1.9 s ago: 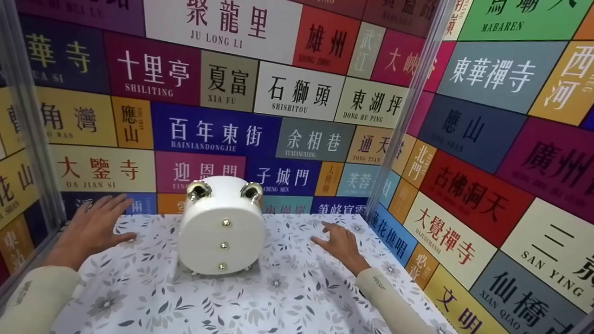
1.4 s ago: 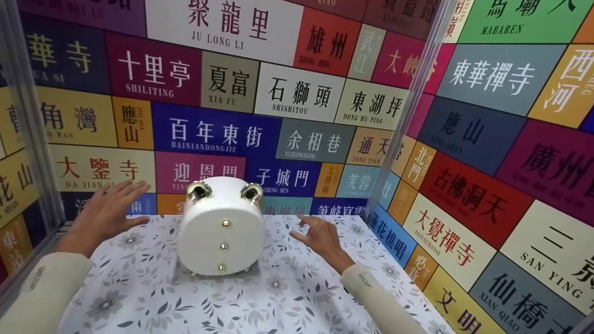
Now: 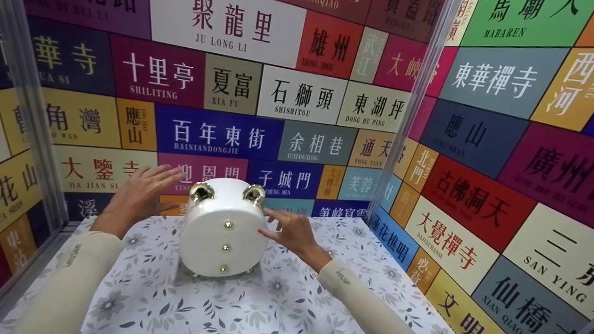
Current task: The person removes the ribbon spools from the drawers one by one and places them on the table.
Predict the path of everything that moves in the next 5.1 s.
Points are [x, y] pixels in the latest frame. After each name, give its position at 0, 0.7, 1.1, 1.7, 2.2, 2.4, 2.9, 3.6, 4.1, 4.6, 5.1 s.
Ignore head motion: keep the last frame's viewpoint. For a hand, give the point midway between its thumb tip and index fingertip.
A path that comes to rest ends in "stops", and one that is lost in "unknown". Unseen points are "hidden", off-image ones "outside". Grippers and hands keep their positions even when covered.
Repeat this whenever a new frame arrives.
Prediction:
white arched drawer with gold knob: [227, 224] [227, 224] [227, 224] [227, 224] [225, 224] [225, 224] [225, 225] [225, 228] [225, 231] [224, 239] [224, 245]
left hand: [190, 187] [205, 186] stops
right hand: [268, 216] [250, 217] [240, 221] [234, 223] [235, 222] [235, 222] [237, 223] [236, 229] [236, 234] [234, 242] [236, 252]

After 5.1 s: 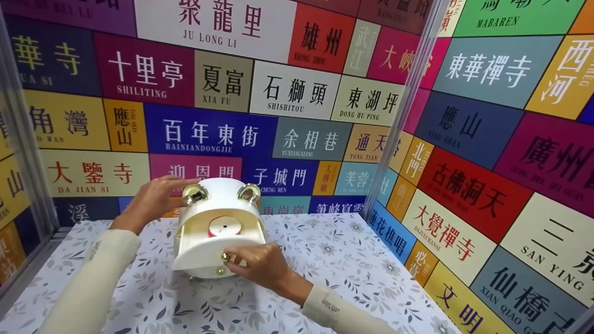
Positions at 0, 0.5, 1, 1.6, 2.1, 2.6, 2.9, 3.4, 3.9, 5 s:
pink ribbon spool: [225, 227] [225, 227] [225, 227] [225, 227] [225, 227] [225, 227] [225, 227] [224, 234] [223, 233] [258, 221]
right hand: [232, 253] [233, 265] [233, 266] [232, 256] [235, 222] [232, 223] [230, 228] [233, 232] [230, 231] [263, 217]

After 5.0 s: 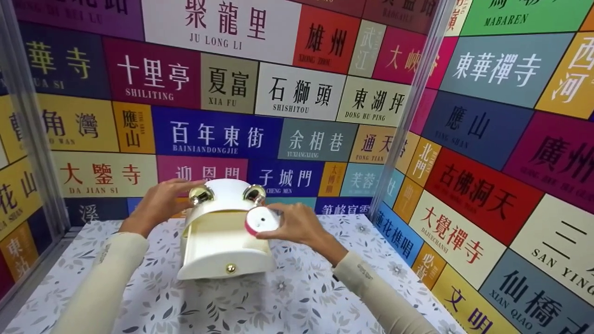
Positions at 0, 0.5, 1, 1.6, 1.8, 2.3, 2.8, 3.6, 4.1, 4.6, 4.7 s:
pink ribbon spool: [262, 222] [298, 227] [317, 242] [324, 255] [321, 258] stops
right hand: [267, 218] [303, 224] [322, 238] [331, 251] [328, 253] [324, 256] [323, 254] [308, 228] [286, 219] [269, 226] [267, 227]

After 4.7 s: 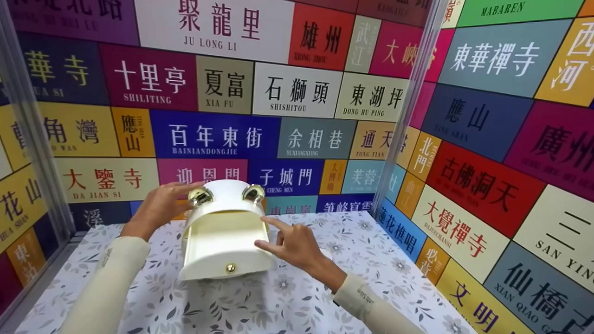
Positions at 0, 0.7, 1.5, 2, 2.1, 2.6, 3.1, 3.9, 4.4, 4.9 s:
white arched drawer with gold knob: [227, 253] [227, 253] [225, 255] [225, 250] [225, 247] [225, 238] [225, 231] [225, 226] stops
right hand: [265, 227] [242, 255] [234, 268] [233, 260] [233, 256] [234, 243] [234, 234] [233, 225] stops

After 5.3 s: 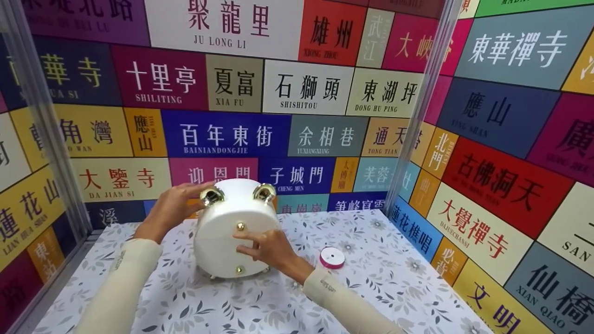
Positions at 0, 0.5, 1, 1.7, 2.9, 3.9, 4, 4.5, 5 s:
white rectangular drawer with gold knob: [239, 249] [239, 249] [239, 249] [239, 251] [241, 263] [240, 269] stops
right hand: [242, 239] [243, 246] [245, 245] [245, 248] [250, 265] [247, 275] stops

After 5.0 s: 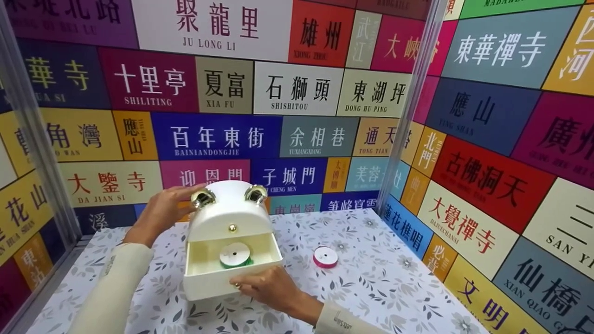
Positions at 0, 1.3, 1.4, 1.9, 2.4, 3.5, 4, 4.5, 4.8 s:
green ribbon spool: [235, 255] [235, 255] [235, 255] [235, 255] [235, 255] [232, 257] [230, 255] [241, 247] [259, 240]
right hand: [242, 279] [242, 280] [242, 279] [236, 278] [236, 246] [247, 256] [245, 256] [250, 245] [267, 235]

